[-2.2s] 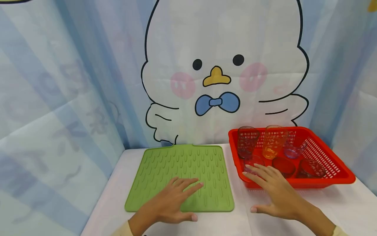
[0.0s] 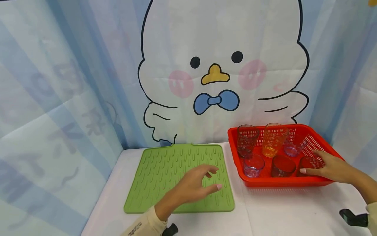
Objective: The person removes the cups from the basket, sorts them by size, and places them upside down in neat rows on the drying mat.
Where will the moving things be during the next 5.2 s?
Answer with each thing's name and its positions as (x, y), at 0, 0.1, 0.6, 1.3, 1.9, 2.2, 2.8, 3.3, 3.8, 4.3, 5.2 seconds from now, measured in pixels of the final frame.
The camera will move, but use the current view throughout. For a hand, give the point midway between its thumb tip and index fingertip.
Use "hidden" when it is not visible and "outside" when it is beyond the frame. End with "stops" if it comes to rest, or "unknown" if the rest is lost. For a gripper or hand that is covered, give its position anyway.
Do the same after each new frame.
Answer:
small smoky gray cup: (309, 166) (309, 166) (310, 167) (308, 166) (311, 157) (302, 157) (273, 176) (262, 185) (258, 188) (254, 184) (244, 183)
left hand: (222, 177) (226, 176) (239, 175) (249, 174) (253, 169) (256, 166) (261, 172) (258, 185) (256, 187) (250, 182) (243, 178)
right hand: (308, 160) (308, 161) (310, 164) (310, 165) (308, 155) (300, 155) (271, 175) (260, 186) (257, 188) (244, 189) (244, 188)

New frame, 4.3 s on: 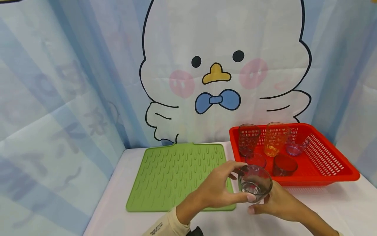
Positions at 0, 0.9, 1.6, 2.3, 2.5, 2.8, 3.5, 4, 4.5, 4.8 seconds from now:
small smoky gray cup: (254, 183) (245, 182) (246, 184) (237, 188) (235, 190) (235, 190) (233, 193) (215, 190) (185, 180) (173, 175)
left hand: (251, 181) (244, 177) (236, 180) (229, 187) (220, 185) (202, 189) (158, 192) (142, 197) (141, 200) (140, 200)
right hand: (245, 188) (245, 187) (250, 183) (245, 184) (244, 184) (242, 184) (237, 187) (219, 183) (188, 173) (174, 168)

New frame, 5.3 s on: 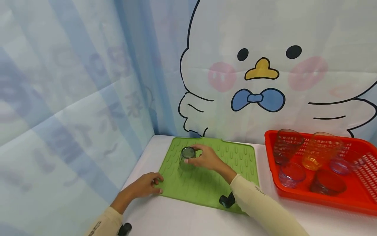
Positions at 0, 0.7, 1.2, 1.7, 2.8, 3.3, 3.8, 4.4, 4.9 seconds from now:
small smoky gray cup: (188, 159) (175, 156) stops
right hand: (188, 153) (177, 151) (175, 151) (176, 151) (203, 179) (265, 180) (311, 168) (329, 173) (331, 182)

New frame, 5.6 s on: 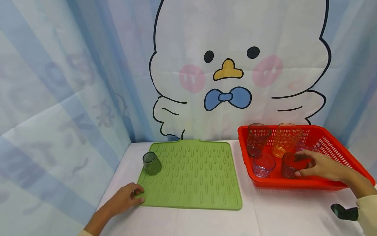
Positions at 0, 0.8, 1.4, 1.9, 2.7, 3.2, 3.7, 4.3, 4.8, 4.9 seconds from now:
small smoky gray cup: (295, 165) (287, 155) (256, 175) (236, 193) (219, 203) (216, 199) (216, 197) (213, 198) stops
left hand: (147, 195) (163, 185) (190, 183) (209, 190) (218, 201) (216, 197) (214, 194) (213, 194) (211, 197) (210, 197)
right hand: (294, 164) (286, 156) (256, 172) (235, 190) (221, 202) (219, 201) (209, 201) (215, 203) (220, 200) (220, 198)

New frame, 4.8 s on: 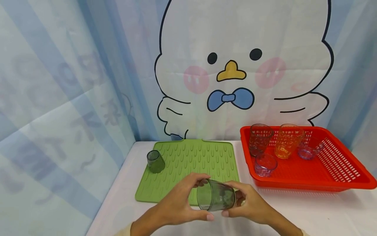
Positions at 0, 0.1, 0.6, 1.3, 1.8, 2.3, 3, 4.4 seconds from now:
small smoky gray cup: (216, 195) (216, 195) (214, 193) (209, 190) (203, 178) (195, 168) (179, 162) (174, 160)
left hand: (213, 194) (212, 193) (208, 193) (192, 191) (160, 188) (151, 190) stops
right hand: (221, 197) (222, 196) (223, 188) (216, 183) (209, 173) (199, 161) (180, 155) (174, 155)

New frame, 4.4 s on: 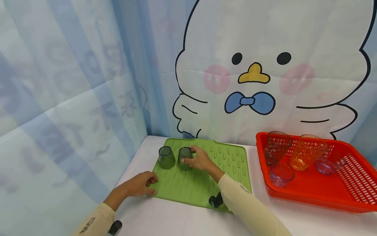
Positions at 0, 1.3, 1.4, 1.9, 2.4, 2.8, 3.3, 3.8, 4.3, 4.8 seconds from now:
small clear bluish-purple cup: (281, 176) (281, 176) (281, 176) (281, 176) (282, 175) (284, 175) (295, 170) (294, 170) (267, 194) (246, 205)
left hand: (159, 187) (160, 187) (160, 186) (161, 187) (161, 187) (161, 187) (168, 184) (191, 183) (215, 192) (231, 202)
right hand: (186, 153) (237, 175) (248, 172) (279, 163) (281, 172) (281, 173) (294, 166) (295, 169) (262, 191) (242, 203)

